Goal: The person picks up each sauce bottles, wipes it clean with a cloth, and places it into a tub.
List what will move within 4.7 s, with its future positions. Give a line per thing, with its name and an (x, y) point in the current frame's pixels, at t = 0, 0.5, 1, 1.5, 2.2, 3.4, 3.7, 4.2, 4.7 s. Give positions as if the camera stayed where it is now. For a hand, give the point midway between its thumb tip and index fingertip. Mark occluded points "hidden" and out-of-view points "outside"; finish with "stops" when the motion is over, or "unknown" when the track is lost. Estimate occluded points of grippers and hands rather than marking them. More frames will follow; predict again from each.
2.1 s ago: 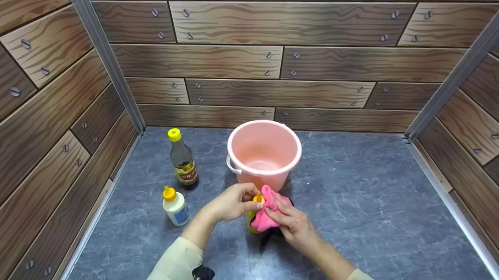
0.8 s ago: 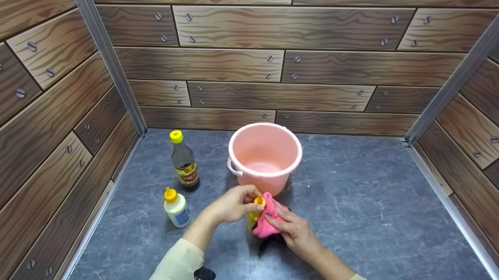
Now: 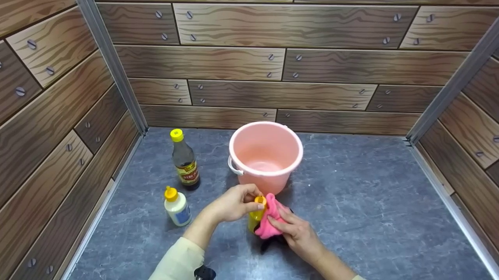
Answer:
pink cloth with black trim: (272, 219) (273, 219) (275, 222) (277, 226) (281, 229) (292, 211) stops
right hand: (278, 224) (279, 225) (279, 229) (279, 232) (279, 233) (299, 214) stops

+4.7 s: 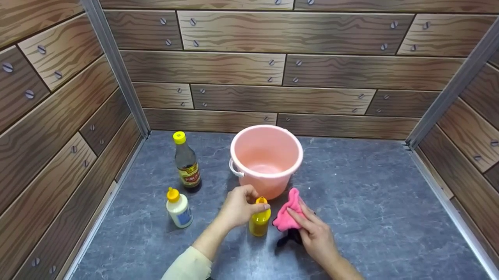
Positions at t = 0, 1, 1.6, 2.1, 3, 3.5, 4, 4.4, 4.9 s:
pink cloth with black trim: (292, 214) (284, 215) (273, 218) (271, 222) (271, 226) (274, 228) (279, 233) (286, 229) (313, 221)
right hand: (299, 219) (290, 221) (276, 224) (275, 230) (276, 237) (276, 237) (278, 241) (284, 235) (309, 225)

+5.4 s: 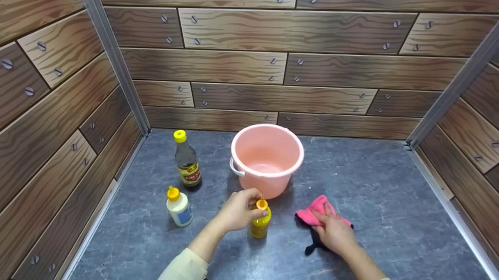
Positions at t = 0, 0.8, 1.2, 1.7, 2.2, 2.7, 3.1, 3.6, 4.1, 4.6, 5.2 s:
yellow squeeze bottle: (260, 221) (269, 204) (273, 167) (271, 138) (273, 150) (274, 155) (275, 162) (279, 165) stops
left hand: (273, 210) (276, 189) (272, 148) (268, 121) (276, 134) (279, 141) (286, 153) (290, 151) (284, 131) (248, 129) (186, 158)

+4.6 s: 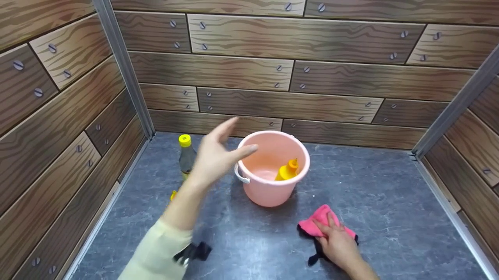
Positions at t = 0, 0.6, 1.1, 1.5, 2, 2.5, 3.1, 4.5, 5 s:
white squeeze bottle with yellow cap: (174, 197) (174, 197) (186, 212) (187, 212) (212, 215) (247, 222) (269, 223) (268, 220) (269, 214)
pink cloth with black trim: (324, 226) (324, 226) (324, 226) (324, 226) (324, 226) (324, 226) (325, 228) (286, 223) (279, 220)
left hand: (254, 136) (191, 163) (192, 194) (193, 198) (219, 204) (257, 209) (281, 211) (286, 209) (287, 210)
right hand: (321, 229) (321, 230) (321, 230) (321, 230) (321, 230) (321, 230) (324, 233) (288, 229) (282, 229)

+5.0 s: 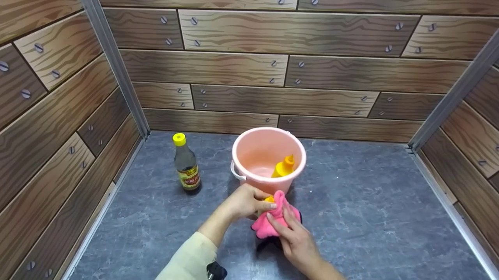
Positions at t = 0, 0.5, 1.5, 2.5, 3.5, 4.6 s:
pink cloth with black trim: (276, 217) (274, 220) (273, 224) (275, 229) (282, 236) (305, 226)
right hand: (280, 225) (276, 228) (277, 233) (279, 239) (281, 243) (309, 232)

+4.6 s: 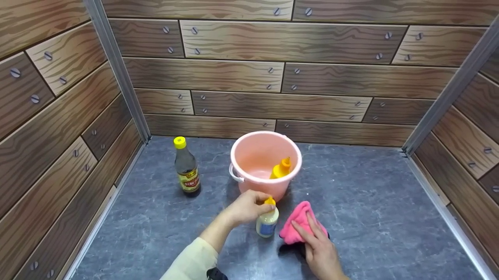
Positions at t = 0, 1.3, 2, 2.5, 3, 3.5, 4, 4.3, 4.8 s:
pink cloth with black trim: (302, 226) (286, 224) (277, 219) (276, 221) (277, 225) (278, 229) (281, 235) (283, 237) (288, 236)
right hand: (305, 232) (289, 230) (280, 227) (278, 230) (278, 235) (279, 239) (279, 245) (281, 245) (285, 243)

